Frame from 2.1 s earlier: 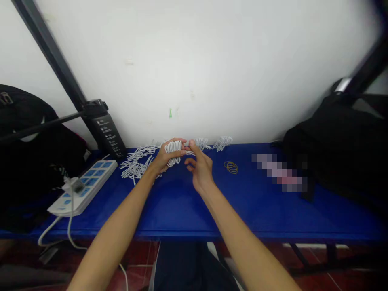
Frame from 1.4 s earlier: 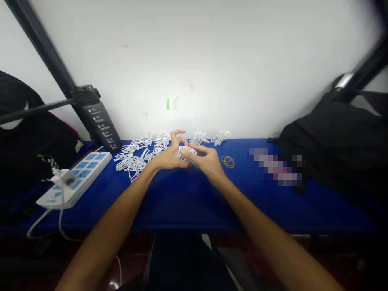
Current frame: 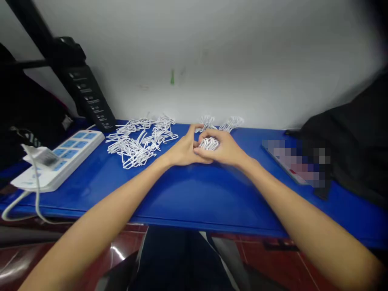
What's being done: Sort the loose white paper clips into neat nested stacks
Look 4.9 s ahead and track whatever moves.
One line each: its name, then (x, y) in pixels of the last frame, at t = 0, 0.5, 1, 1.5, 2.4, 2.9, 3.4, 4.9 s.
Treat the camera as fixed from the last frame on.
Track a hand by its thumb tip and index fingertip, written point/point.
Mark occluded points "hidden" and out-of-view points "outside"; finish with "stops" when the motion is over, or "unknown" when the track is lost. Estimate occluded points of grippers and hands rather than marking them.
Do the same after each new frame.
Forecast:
stack of white clips: (209, 145) (210, 146) (218, 150) (217, 150) (243, 131) (240, 127) stops
left hand: (212, 164)/(206, 130) (208, 167)/(209, 133) (210, 166)/(210, 141) (206, 164)/(204, 152) (201, 145)/(201, 140) (172, 112)/(171, 112) (171, 135)/(169, 119) (211, 176)/(209, 166)
right hand: (197, 150)/(200, 145) (203, 154)/(197, 140) (212, 164)/(213, 154) (212, 163)/(213, 155) (231, 138)/(240, 125) (236, 136)/(248, 117) (238, 132)/(251, 111) (219, 140)/(217, 142)

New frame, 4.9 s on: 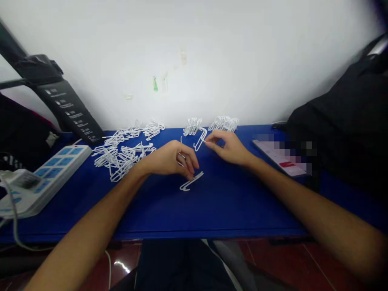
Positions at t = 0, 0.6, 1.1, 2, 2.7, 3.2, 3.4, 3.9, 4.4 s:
nested bunch of white clips: (201, 139) (203, 135) (208, 146) (199, 158) (201, 157) (201, 155) (202, 156) (200, 152) (200, 150)
white hooked clip: (192, 181) (197, 169) (201, 161) (194, 157) (197, 156) hidden hidden hidden hidden
left hand: (198, 182)/(197, 171) (195, 168)/(200, 159) (200, 164)/(204, 158) (194, 166)/(196, 158) (196, 164)/(199, 147) (197, 163)/(204, 143) (197, 162)/(204, 141) (197, 160)/(205, 142) (184, 151)/(183, 146)
right hand: (206, 143)/(206, 145) (208, 141)/(208, 141) (210, 155)/(203, 146) (195, 152)/(203, 159) (205, 166)/(197, 152) (203, 164)/(198, 154) (203, 166)/(199, 154) (201, 165)/(195, 154) (201, 159)/(196, 149)

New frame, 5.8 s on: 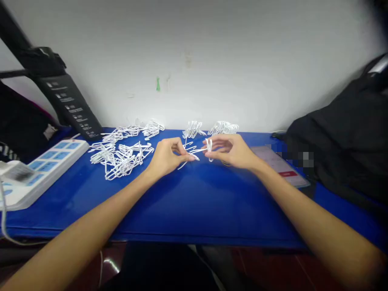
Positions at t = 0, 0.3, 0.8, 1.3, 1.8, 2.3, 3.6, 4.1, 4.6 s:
nested bunch of white clips: (208, 149) (206, 150) (207, 152) (206, 154) (201, 156) (200, 157) (204, 152) (209, 149) (207, 153)
white hooked clip: (189, 145) (189, 145) (189, 145) (189, 145) (189, 145) (189, 145) (183, 148) (194, 147) (198, 154)
left hand: (197, 158)/(184, 155) (193, 169)/(191, 157) (193, 153)/(186, 148) (191, 156)/(189, 151) (198, 163)/(202, 161) (196, 161)/(201, 166) (180, 143)/(184, 144) (186, 146)/(186, 146) (193, 156)/(193, 156)
right hand: (206, 158)/(204, 145) (205, 160)/(202, 148) (207, 161)/(202, 149) (205, 163)/(202, 152) (202, 167)/(195, 152) (201, 166)/(193, 152) (206, 161)/(199, 147) (208, 158)/(203, 145) (207, 163)/(200, 147)

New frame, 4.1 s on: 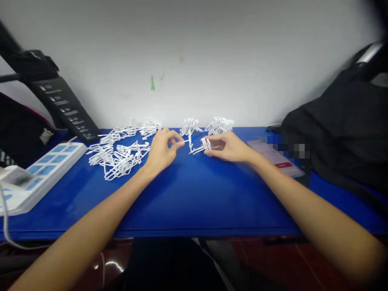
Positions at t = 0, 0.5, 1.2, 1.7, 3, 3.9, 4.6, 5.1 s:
nested bunch of white clips: (205, 145) (204, 149) (203, 151) (198, 153) (199, 151) (200, 149) (200, 150) (203, 148)
white hooked clip: (190, 144) (194, 150) (197, 152) hidden hidden hidden hidden hidden
small bunch of white clips: hidden hidden hidden hidden hidden (141, 149) (134, 114) (170, 150)
left hand: (182, 143)/(182, 143) (189, 153)/(190, 153) (193, 157)/(192, 157) (195, 158)/(195, 157) (144, 128)/(138, 129) (145, 150)/(142, 151) (138, 113)/(138, 114) (174, 154)/(176, 145)
right hand: (205, 154)/(199, 141) (203, 159)/(196, 144) (204, 161)/(196, 146) (199, 165)/(191, 148) (201, 159)/(195, 149) (201, 159)/(196, 151) (201, 158)/(196, 150) (203, 157)/(198, 146)

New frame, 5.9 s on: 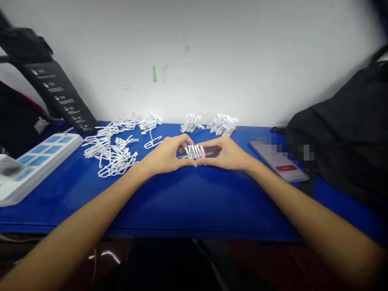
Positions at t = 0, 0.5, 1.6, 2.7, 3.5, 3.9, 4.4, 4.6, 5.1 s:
left hand: (199, 166)/(194, 150) (201, 162)/(194, 151) (200, 167)/(190, 153) (168, 139)/(171, 135) (196, 150)/(196, 146) (201, 153)/(199, 148) (203, 155)/(202, 149) (203, 154)/(201, 150) (167, 128)/(171, 125)

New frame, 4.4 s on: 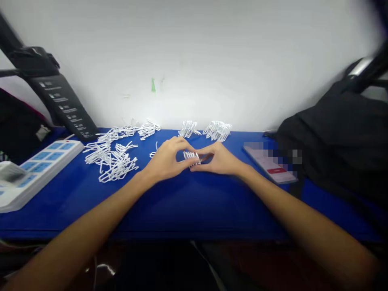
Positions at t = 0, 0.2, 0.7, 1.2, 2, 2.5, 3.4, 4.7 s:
nested bunch of white clips: (192, 158) (191, 159) (194, 155) (196, 155) (195, 154) (196, 154) (202, 150) (201, 151)
white hooked clip: (154, 151) (154, 151) (154, 151) (154, 151) (162, 155) (169, 152) (182, 148) (185, 153)
left hand: (199, 160)/(197, 155) (198, 159)/(197, 156) (165, 136)/(169, 132) (192, 160)/(190, 160) (164, 144)/(170, 146) (168, 145)/(172, 143) (174, 145)/(174, 143) (175, 154)/(178, 155)
right hand: (192, 171)/(187, 159) (192, 172)/(187, 161) (196, 165)/(191, 152) (196, 168)/(190, 152) (195, 164)/(190, 150) (196, 164)/(191, 151) (200, 160)/(197, 147) (199, 161)/(197, 148)

